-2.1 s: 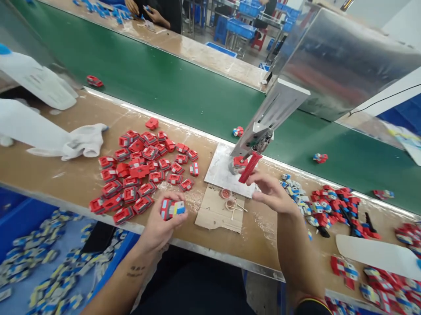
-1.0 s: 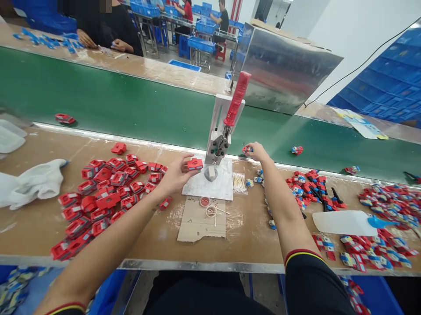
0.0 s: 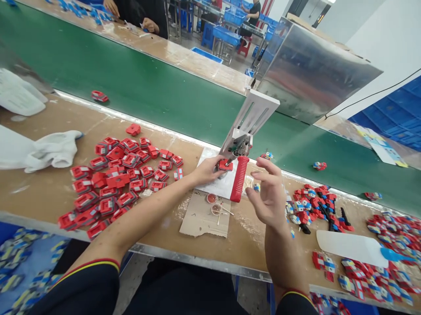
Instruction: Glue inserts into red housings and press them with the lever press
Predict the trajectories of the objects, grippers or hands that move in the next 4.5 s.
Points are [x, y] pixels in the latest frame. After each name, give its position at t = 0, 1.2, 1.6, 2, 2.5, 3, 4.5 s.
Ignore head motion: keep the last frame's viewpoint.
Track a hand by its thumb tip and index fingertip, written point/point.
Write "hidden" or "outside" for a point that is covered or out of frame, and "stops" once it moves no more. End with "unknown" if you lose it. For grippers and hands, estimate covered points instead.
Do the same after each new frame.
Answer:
red press lever handle: [239, 179] [229, 169] stops
red plastic housing: [99, 96] [99, 96] [111, 98] [139, 104] [154, 112] [201, 216] [193, 217]
left hand: [225, 171]/[228, 162] [226, 172]/[229, 162] [137, 114]/[134, 109] [153, 104]/[137, 108] [161, 109]/[141, 108] [207, 228]/[204, 214] [199, 225]/[200, 216]
right hand: [249, 184]/[249, 180] [221, 189]/[231, 187] unknown

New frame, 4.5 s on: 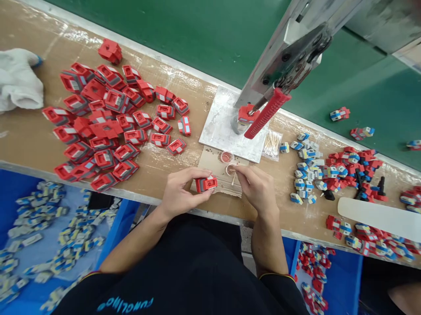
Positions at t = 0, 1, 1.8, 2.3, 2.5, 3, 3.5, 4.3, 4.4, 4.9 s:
red plastic housing: [206, 184] [210, 185] [207, 176] [212, 185] [233, 188] [218, 189] [210, 196] [216, 200] [215, 199] [205, 204]
blue and white insert: hidden hidden hidden [309, 179] [287, 198] [255, 198] [233, 201] [226, 197] stops
cotton swab: [236, 170] [227, 188] [243, 172] stops
left hand: [212, 187]/[213, 178] [217, 189]/[218, 181] [202, 180]/[202, 170] [207, 187]/[208, 175] [226, 195]/[225, 176] [222, 197]/[221, 180] [205, 188]/[217, 180] [218, 207]/[226, 186] [217, 204]/[224, 185] [230, 227]/[224, 178]
right hand: [240, 171]/[232, 171] [235, 188]/[228, 189] [283, 185]/[283, 173] [301, 177]/[300, 169] [291, 204]/[283, 188] [252, 209]/[256, 189] [226, 209]/[230, 197] [221, 201]/[215, 193] [219, 201]/[215, 191] [219, 205]/[218, 195]

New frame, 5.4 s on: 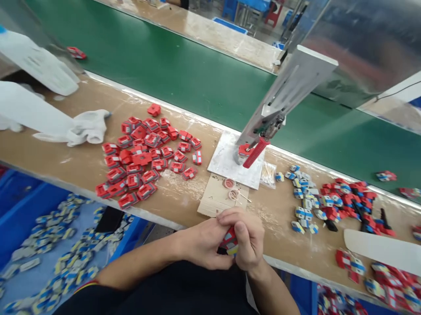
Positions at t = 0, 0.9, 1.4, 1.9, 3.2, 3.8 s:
red press lever handle: [256, 152] [256, 152] [256, 152] [347, 68] [349, 50] [349, 50]
red housing with fitted insert: [245, 151] [245, 151] [249, 147] hidden [320, 141] [320, 141]
red plastic housing: [228, 238] [173, 174] [199, 164] [329, 129] [186, 180] [184, 178]
blue and white insert: [232, 250] [178, 184] [207, 172] hidden [194, 188] [194, 185]
left hand: [233, 259]/[244, 236] [182, 188]/[174, 166] [207, 176]/[208, 164] [311, 150]/[344, 138] [191, 189]/[185, 180] [193, 187]/[189, 176]
right hand: [238, 224]/[216, 229] [302, 139]/[301, 136] [248, 159]/[252, 151] [250, 155]/[256, 144] [247, 162]/[255, 154] [237, 162]/[243, 150]

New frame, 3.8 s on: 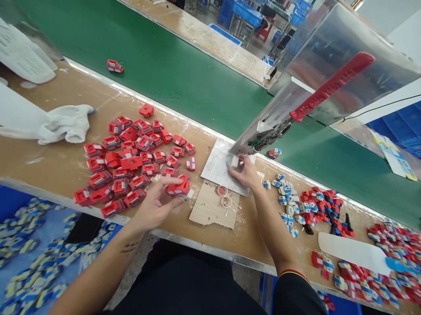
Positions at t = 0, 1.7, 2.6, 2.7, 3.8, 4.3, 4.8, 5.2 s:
red press lever handle: [331, 87] [264, 175] [269, 174] [269, 173] [262, 173] [250, 165] [331, 134] [331, 134]
red plastic housing: [178, 186] [241, 159] [241, 159] [240, 159] [240, 160] [238, 160] [240, 158] [233, 159]
left hand: [188, 196]/[182, 184] [236, 163]/[241, 159] [241, 165]/[241, 161] [241, 165]/[243, 159] [242, 165]/[241, 161] [240, 165]/[239, 162] [238, 163]/[238, 158] [238, 164]/[240, 157]
right hand: [229, 169]/[234, 158] [266, 174]/[268, 174] [266, 187]/[275, 189] [268, 188]/[276, 188] [256, 189]/[264, 195] [246, 177]/[252, 181] [397, 193]/[335, 177] [246, 171]/[250, 167]

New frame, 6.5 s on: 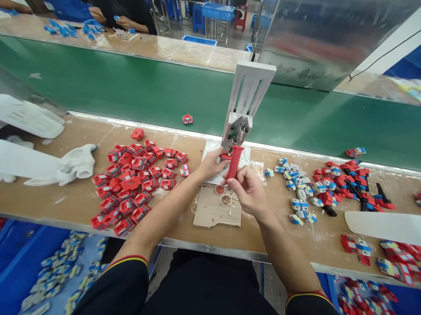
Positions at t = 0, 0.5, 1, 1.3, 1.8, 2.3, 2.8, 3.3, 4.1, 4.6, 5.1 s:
red press lever handle: [234, 164] [232, 155] stops
red plastic housing: [187, 119] [194, 116] [201, 167] [197, 180] [193, 181] [192, 179] [196, 179] [197, 180] [203, 175] [196, 181] [195, 186]
blue and white insert: [269, 173] [269, 173] [269, 173] [269, 173] [269, 173] [269, 173] [269, 173] [269, 173] [270, 172] [235, 190] [241, 198]
cotton swab: [237, 199] [237, 199] [230, 196] [233, 196] [220, 199] [236, 196] [228, 194] [230, 194] [237, 199] stops
left hand: [230, 160]/[230, 155] [200, 122]/[196, 120] [207, 178]/[207, 164] [216, 200]/[214, 191] [218, 204]/[215, 195] [215, 201]/[212, 193] [214, 198]/[214, 192] [213, 199]/[213, 192] [208, 191]/[208, 178] [220, 210]/[221, 190] [219, 212]/[223, 195]
right hand: [225, 174]/[239, 181] [263, 204]/[259, 208] [228, 201]/[224, 204] [236, 195]/[235, 193] [223, 197]/[223, 194] [235, 194]/[232, 193] [229, 199]/[228, 195] [235, 196]/[233, 195] [270, 175]/[267, 169] [234, 196]/[232, 187] [244, 201]/[236, 195]

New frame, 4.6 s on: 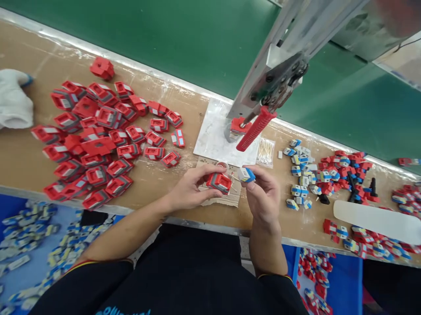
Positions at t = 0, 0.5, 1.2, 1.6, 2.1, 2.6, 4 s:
red press lever handle: [255, 129] [255, 129] [255, 129] [255, 129] [255, 129] [293, 156] outside
red plastic housing: [219, 182] [219, 186] [217, 189] [215, 190] [207, 183] [179, 153] [228, 115]
blue and white insert: [246, 175] [252, 186] [244, 186] [227, 193] [216, 186] [189, 161] hidden
left hand: [223, 198]/[227, 173] [223, 200]/[228, 178] [215, 188]/[234, 176] [215, 183]/[231, 182] [223, 201]/[220, 175] [196, 169]/[181, 144] [229, 131]/[228, 108]
right hand: [245, 183]/[241, 170] [257, 192]/[246, 181] [241, 195]/[245, 199] [223, 204]/[236, 193] [215, 198]/[214, 195] [294, 227]/[274, 203] [328, 77]/[350, 58]

